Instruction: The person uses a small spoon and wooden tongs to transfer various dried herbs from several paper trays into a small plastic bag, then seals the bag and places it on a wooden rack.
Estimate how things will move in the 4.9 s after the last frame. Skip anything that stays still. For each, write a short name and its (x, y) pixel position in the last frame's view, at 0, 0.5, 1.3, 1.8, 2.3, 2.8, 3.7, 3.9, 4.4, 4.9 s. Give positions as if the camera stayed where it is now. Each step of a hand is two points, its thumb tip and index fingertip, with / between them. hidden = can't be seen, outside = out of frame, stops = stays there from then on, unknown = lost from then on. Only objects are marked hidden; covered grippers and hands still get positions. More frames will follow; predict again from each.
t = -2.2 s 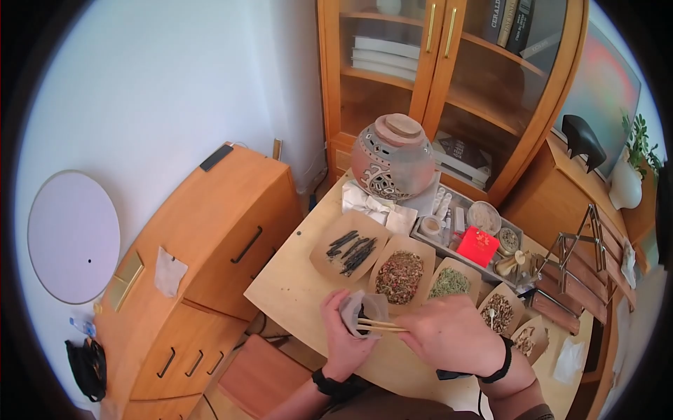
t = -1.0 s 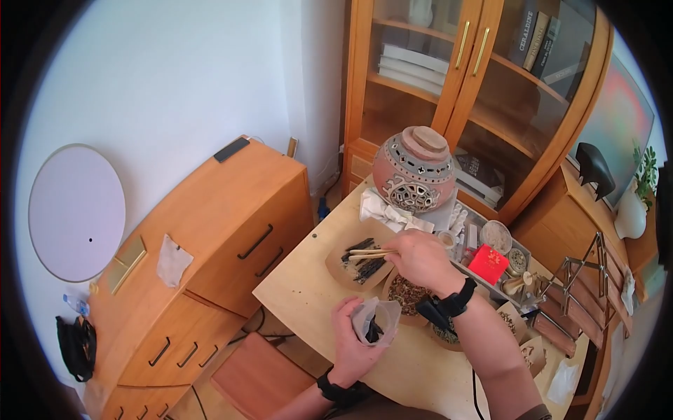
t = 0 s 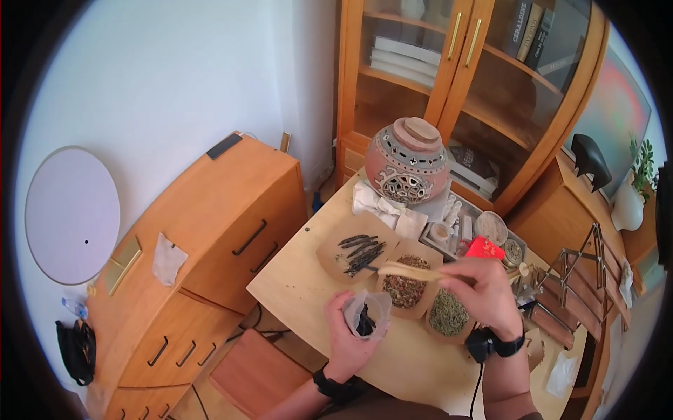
wooden tongs: (419, 273) (421, 317) (400, 251) (385, 238) (398, 240) (437, 330) (417, 325) (419, 321) (514, 332) (541, 377)
short black herb stick: (371, 269) (370, 312) hidden hidden hidden hidden hidden hidden hidden hidden
long black herb stick: hidden hidden hidden hidden (360, 231) (398, 325) (380, 325) hidden hidden hidden
right hand: (442, 283)/(441, 273) (441, 330)/(442, 321) (412, 261)/(411, 251) (393, 242)/(391, 234) (413, 249)/(411, 241) (460, 338)/(457, 326) (435, 336)/(435, 326) (438, 337)/(438, 327) (517, 353)/(523, 337) (535, 392)/(543, 383)

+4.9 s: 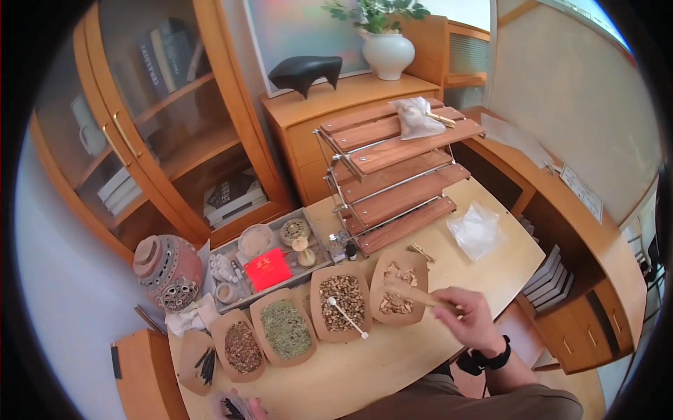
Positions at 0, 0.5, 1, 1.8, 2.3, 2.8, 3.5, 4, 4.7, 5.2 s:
small translucent bag of dark herbs: (231, 407) (311, 384) (308, 379) (353, 374) (369, 383) (373, 375) (366, 383) (373, 390) (363, 389) (358, 381)
wooden tongs: (421, 296) (462, 278) (463, 273) (463, 274) stops
left hand: (252, 398)/(216, 394) (337, 387)/(297, 362) (339, 384)/(298, 360) (365, 388)/(361, 362) (370, 388)/(375, 374) (352, 382)/(355, 370) (361, 388)/(363, 376) (364, 393)/(364, 385) (358, 390)/(353, 390) (357, 383)/(351, 378)
right hand: (434, 310)/(431, 297) (477, 292)/(474, 280) (473, 286)/(472, 273) (471, 291)/(475, 279) (392, 380)/(379, 360) (388, 371)/(392, 368) (383, 382)/(375, 370) (379, 390)/(372, 383) (374, 384)/(370, 377) (370, 378)/(368, 373)

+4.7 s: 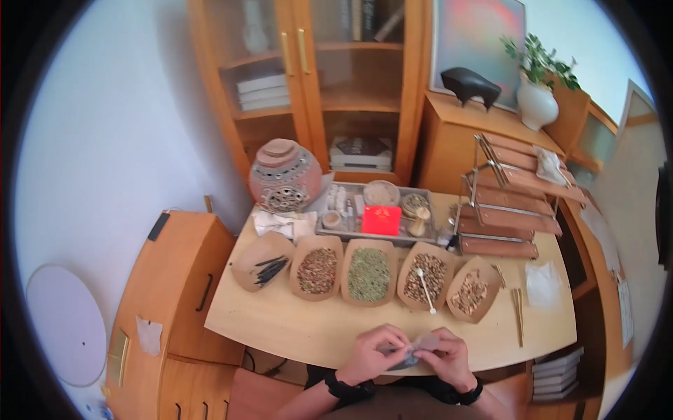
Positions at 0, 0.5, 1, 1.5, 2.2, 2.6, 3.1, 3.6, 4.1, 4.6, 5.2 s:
right hand: (416, 355)/(418, 347) (417, 349)/(419, 343) (418, 349)/(418, 341) (422, 350)/(418, 342) (421, 346)/(420, 342) (422, 348)/(420, 342) (428, 349)/(425, 347) (431, 351)/(425, 348) (422, 350)/(420, 338) (417, 349)/(415, 343) (422, 342)/(420, 335)

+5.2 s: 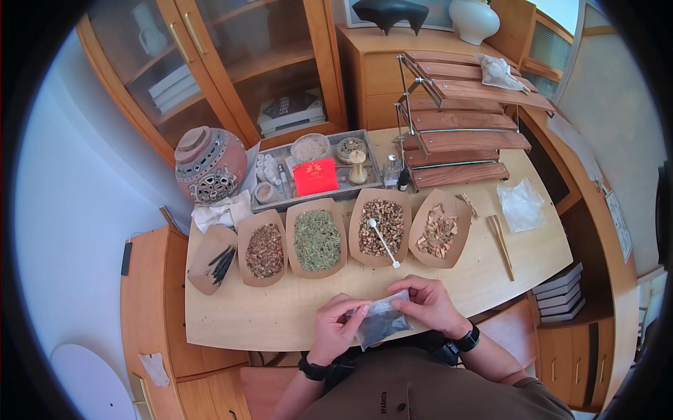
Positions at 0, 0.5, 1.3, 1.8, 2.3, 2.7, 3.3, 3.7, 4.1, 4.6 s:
wooden clothespin: hidden hidden hidden hidden hidden (476, 207) (486, 202) (434, 274) (408, 286) (389, 305)
right hand: (392, 304)/(387, 297) (395, 310)/(390, 306) (386, 312)/(382, 307) (389, 308)/(386, 303) (506, 250)/(508, 243) (479, 217)/(479, 205) (493, 206)/(494, 202) (445, 271)/(441, 260) (409, 289)/(401, 283) (387, 309)/(383, 302)

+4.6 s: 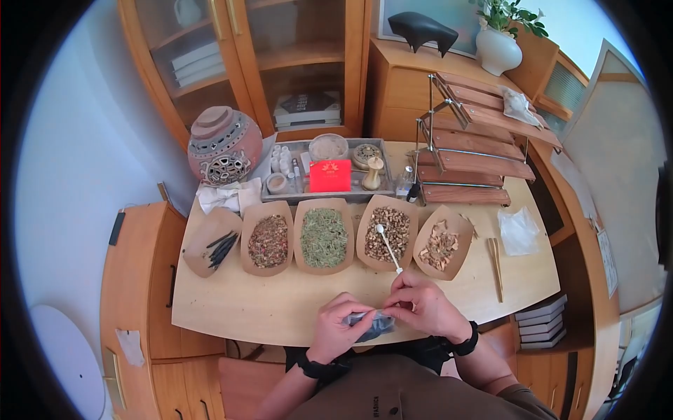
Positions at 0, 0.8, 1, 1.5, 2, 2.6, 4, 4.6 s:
small translucent bag of dark herbs: (372, 324) (375, 322) (376, 319) (375, 323) (376, 324) (368, 326) (392, 325) (489, 176)
wooden clothespin: (391, 308) (392, 301) (393, 299) (385, 302) (380, 309) (380, 303) (408, 308) (452, 234)
left hand: (373, 314)/(371, 310) (375, 312)/(372, 308) (373, 312)/(369, 309) (374, 314)/(370, 311) (374, 317)/(370, 313) (371, 317)/(364, 316) (374, 319)/(377, 313) (374, 319)/(372, 291)
right hand: (389, 312)/(387, 304) (392, 309)/(390, 302) (401, 304)/(397, 294) (397, 299)/(396, 292) (389, 302)/(388, 297) (382, 319)/(376, 290) (402, 325)/(397, 314) (509, 181)/(505, 180)

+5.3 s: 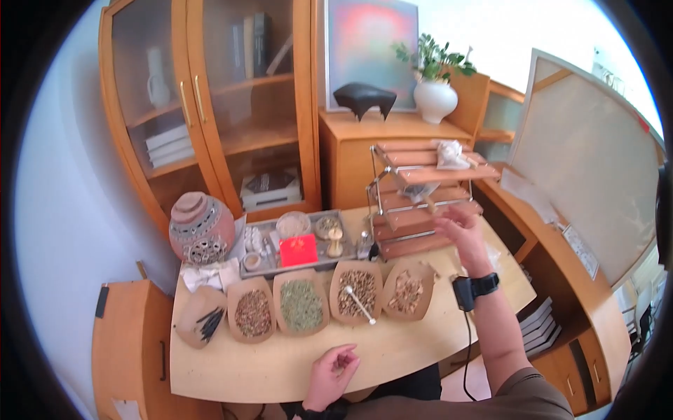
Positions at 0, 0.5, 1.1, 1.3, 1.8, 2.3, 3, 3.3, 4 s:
empty translucent bag: (479, 261) (479, 261) (479, 261) (479, 261) (479, 261) (479, 261) (478, 258) (490, 250) (395, 350)
left hand: (358, 362)/(354, 350) (362, 361)/(362, 350) (362, 362)/(361, 352) (322, 365)/(317, 354) (229, 350)/(207, 337) (251, 344)/(233, 333) (342, 358)/(338, 349) (348, 359)/(347, 352) (349, 356)/(345, 335)
right hand: (442, 220)/(443, 211) (420, 322)/(418, 310) (439, 315)/(433, 296) (451, 315)/(451, 298) (463, 314)/(469, 297) (463, 302)/(468, 288) (483, 273)/(483, 269) (498, 262)/(498, 259) (408, 355)/(402, 346)

